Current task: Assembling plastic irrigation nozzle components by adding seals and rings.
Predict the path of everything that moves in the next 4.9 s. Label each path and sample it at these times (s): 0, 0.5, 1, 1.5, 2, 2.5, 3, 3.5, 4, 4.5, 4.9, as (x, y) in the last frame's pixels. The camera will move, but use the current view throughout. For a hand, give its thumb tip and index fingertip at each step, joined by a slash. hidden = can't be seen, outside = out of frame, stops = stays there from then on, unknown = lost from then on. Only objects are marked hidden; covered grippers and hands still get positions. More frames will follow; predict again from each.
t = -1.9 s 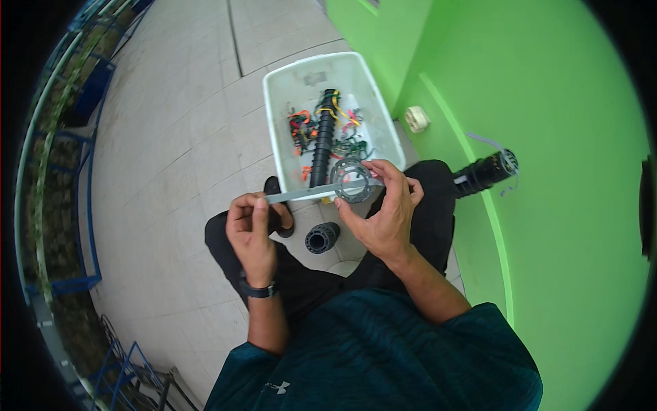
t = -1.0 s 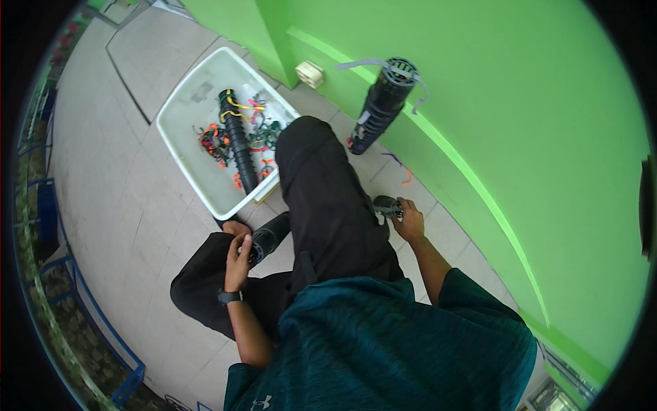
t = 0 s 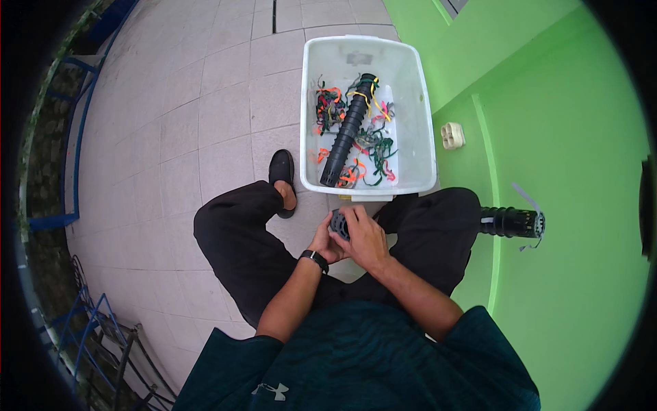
black slotted plastic cup: (341, 224) (360, 227) (418, 209) (423, 210) (307, 100) (280, 59) (314, 114) (345, 135) (349, 123) (345, 117) (359, 74)
green fabric strip: hidden hidden hidden hidden hidden (375, 146) (396, 100) (382, 96) (401, 91) (366, 97) (389, 77)
left hand: (329, 210)/(347, 220) (324, 189)/(346, 196) (319, 197)/(332, 198) (307, 198)/(323, 211) (292, 101)/(304, 100) (279, 77)/(289, 80) (321, 92)/(315, 97) (369, 109)/(370, 115) (366, 102)/(367, 111) (359, 97)/(358, 102) (338, 70)/(346, 75)
right hand: (335, 237)/(342, 212) (363, 249)/(363, 214) (410, 219)/(436, 185) (412, 220)/(441, 185) (349, 93)/(349, 71) (374, 149)/(382, 154) (400, 85)/(395, 99) (385, 85)/(394, 106) (438, 81)/(435, 85) (371, 94)/(367, 94) (389, 73)/(387, 75)

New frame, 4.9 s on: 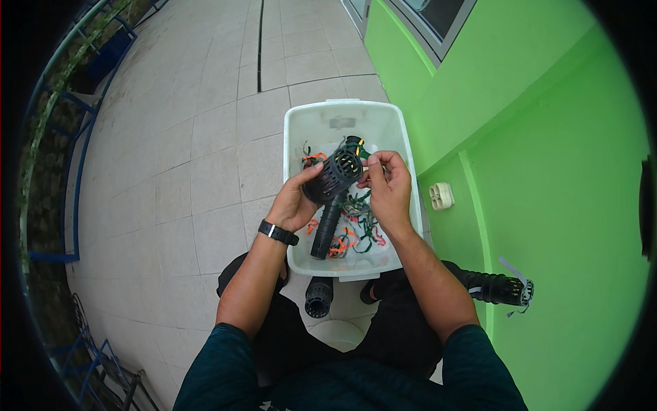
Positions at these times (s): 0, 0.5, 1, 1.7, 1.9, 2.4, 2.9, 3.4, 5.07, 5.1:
black slotted plastic cup: (334, 176) (324, 174) (330, 179) (330, 184) (333, 187) (325, 186) (335, 181) stops
green fabric strip: (368, 164) (370, 168) (376, 172) (369, 174) (370, 177) (361, 182) (378, 175) (365, 180) (352, 184) (352, 185)
left hand: (316, 162)/(325, 162) (313, 171)/(322, 160) (319, 178)/(329, 163) (317, 190)/(331, 168) (317, 194)/(332, 172) (316, 187)/(329, 169) (325, 171)/(335, 169) (316, 167)/(328, 160) (316, 172)/(328, 161) (316, 173)/(327, 162)
right hand: (368, 161)/(366, 162) (364, 163)/(365, 165) (369, 166)/(370, 166) (358, 178)/(365, 156) (354, 185)/(359, 160) (360, 192)/(361, 183) (389, 169)/(381, 164) (360, 182)/(358, 177) (351, 190)/(345, 189) (351, 191)/(346, 190)

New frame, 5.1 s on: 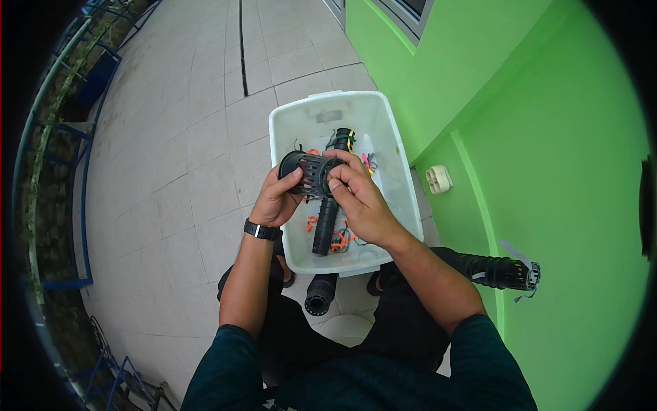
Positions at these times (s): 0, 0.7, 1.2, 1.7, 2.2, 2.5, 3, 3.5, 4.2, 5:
black slotted plastic cup: (311, 175) (353, 159) (401, 192) (415, 243) (497, 321) (467, 334) (426, 324) (439, 307) hidden hidden
green fabric strip: (333, 177) (349, 175) (377, 234) (396, 255) (503, 315) (467, 331) (427, 325) hidden hidden hidden
black slotted plastic cup: (317, 301) (317, 301) (317, 301) (317, 301) (317, 301) (317, 301) (317, 301) (316, 291) (326, 286) (321, 298)
left hand: (297, 169)/(309, 156) (318, 182)/(310, 176) (355, 238)/(347, 231) (361, 264)/(357, 258) (328, 285)/(329, 266) (293, 284)/(289, 275) (301, 275)/(295, 268) (311, 265)/(308, 265) (315, 263)/(323, 276) (322, 261)/(335, 267)
right hand: (332, 183)/(328, 183) (338, 188)/(342, 174) (366, 240)/(373, 227) (390, 266)/(426, 251) (496, 332)/(533, 305) (464, 335)/(481, 324) (422, 333)/(438, 320) (435, 317)/(453, 304) (324, 305)/(328, 274) (331, 306)/(325, 286)

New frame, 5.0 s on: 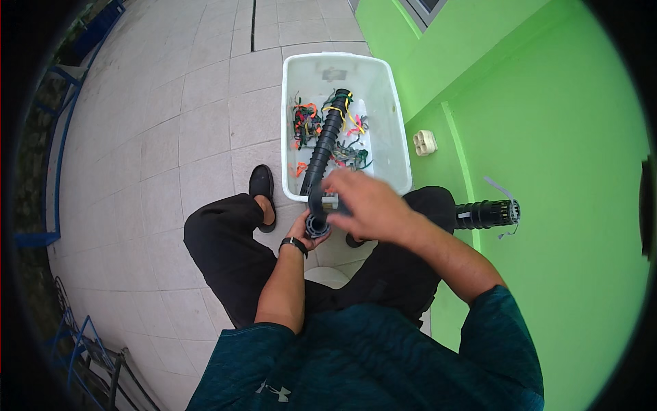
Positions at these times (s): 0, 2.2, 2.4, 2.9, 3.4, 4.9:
black slotted plastic cup: (331, 202) (302, 71) (284, 75) (319, 74) (333, 78) (336, 84)
green fabric strip: hidden hidden (338, 133) (371, 91) (375, 96) (367, 94)
left hand: (310, 205)/(322, 212) (286, 81)/(289, 80) (278, 81)/(283, 78) (303, 86)/(309, 80) (320, 89)/(324, 80) (324, 97)/(330, 89)
right hand: (336, 216)/(334, 193) (362, 139)/(362, 143) (345, 139)/(342, 145) (361, 88)/(362, 83) (360, 92)/(364, 89) (362, 99)/(371, 87)

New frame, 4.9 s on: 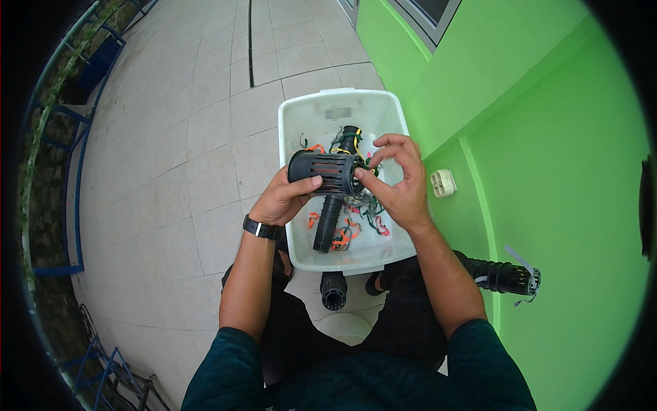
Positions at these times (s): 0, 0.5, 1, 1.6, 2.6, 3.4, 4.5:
black slotted plastic cup: (326, 174) (325, 175) (320, 170) (321, 169) (327, 165) (483, 318) (450, 323)
green fabric strip: (370, 170) (355, 177) (371, 170) (369, 176) (358, 180) (443, 309) (451, 324)
left hand: (318, 180)/(327, 161) (315, 168)/(325, 162) (308, 159)/(320, 156) (310, 163)/(322, 149) (317, 166)/(316, 155) (368, 317)/(362, 320) (332, 278)/(321, 267)
right hand: (364, 177)/(373, 160) (358, 183)/(356, 176) (403, 147)/(391, 142) (352, 172)/(352, 168) (339, 189)/(344, 173) (459, 326)/(522, 303) (465, 314)/(481, 305)

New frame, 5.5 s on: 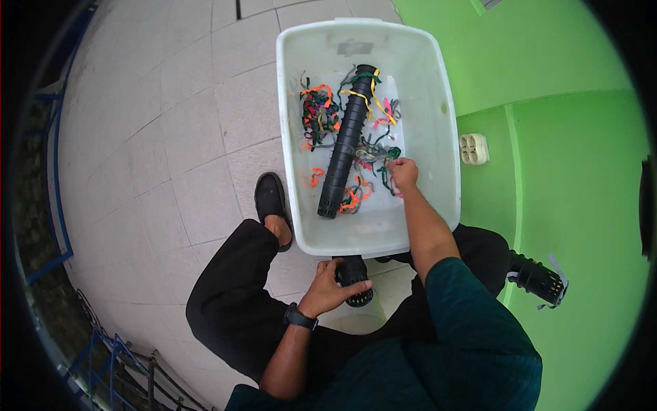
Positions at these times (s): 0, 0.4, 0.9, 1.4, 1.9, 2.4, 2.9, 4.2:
black slotted plastic cup: (357, 290) (355, 282) (359, 285) (367, 274) (448, 350) (381, 366) (381, 335) (389, 384)
grey fabric strip: (388, 162) (434, 116) (364, 243) (377, 254) (412, 289) (464, 341) (496, 299) (444, 367)
left hand: (369, 286)/(339, 260) (359, 269)/(340, 258) (355, 256)/(360, 257) (358, 234)/(371, 239) (321, 238)/(333, 244) (354, 328)/(359, 309) (343, 317)/(351, 293) (354, 364)/(365, 334)
right hand: (390, 165)/(397, 163) (433, 119)/(428, 125) (358, 275)/(369, 238) (368, 296)/(372, 275) (426, 330)/(473, 285) (440, 365)/(475, 316) (488, 319)/(494, 311) (436, 368)/(440, 364)

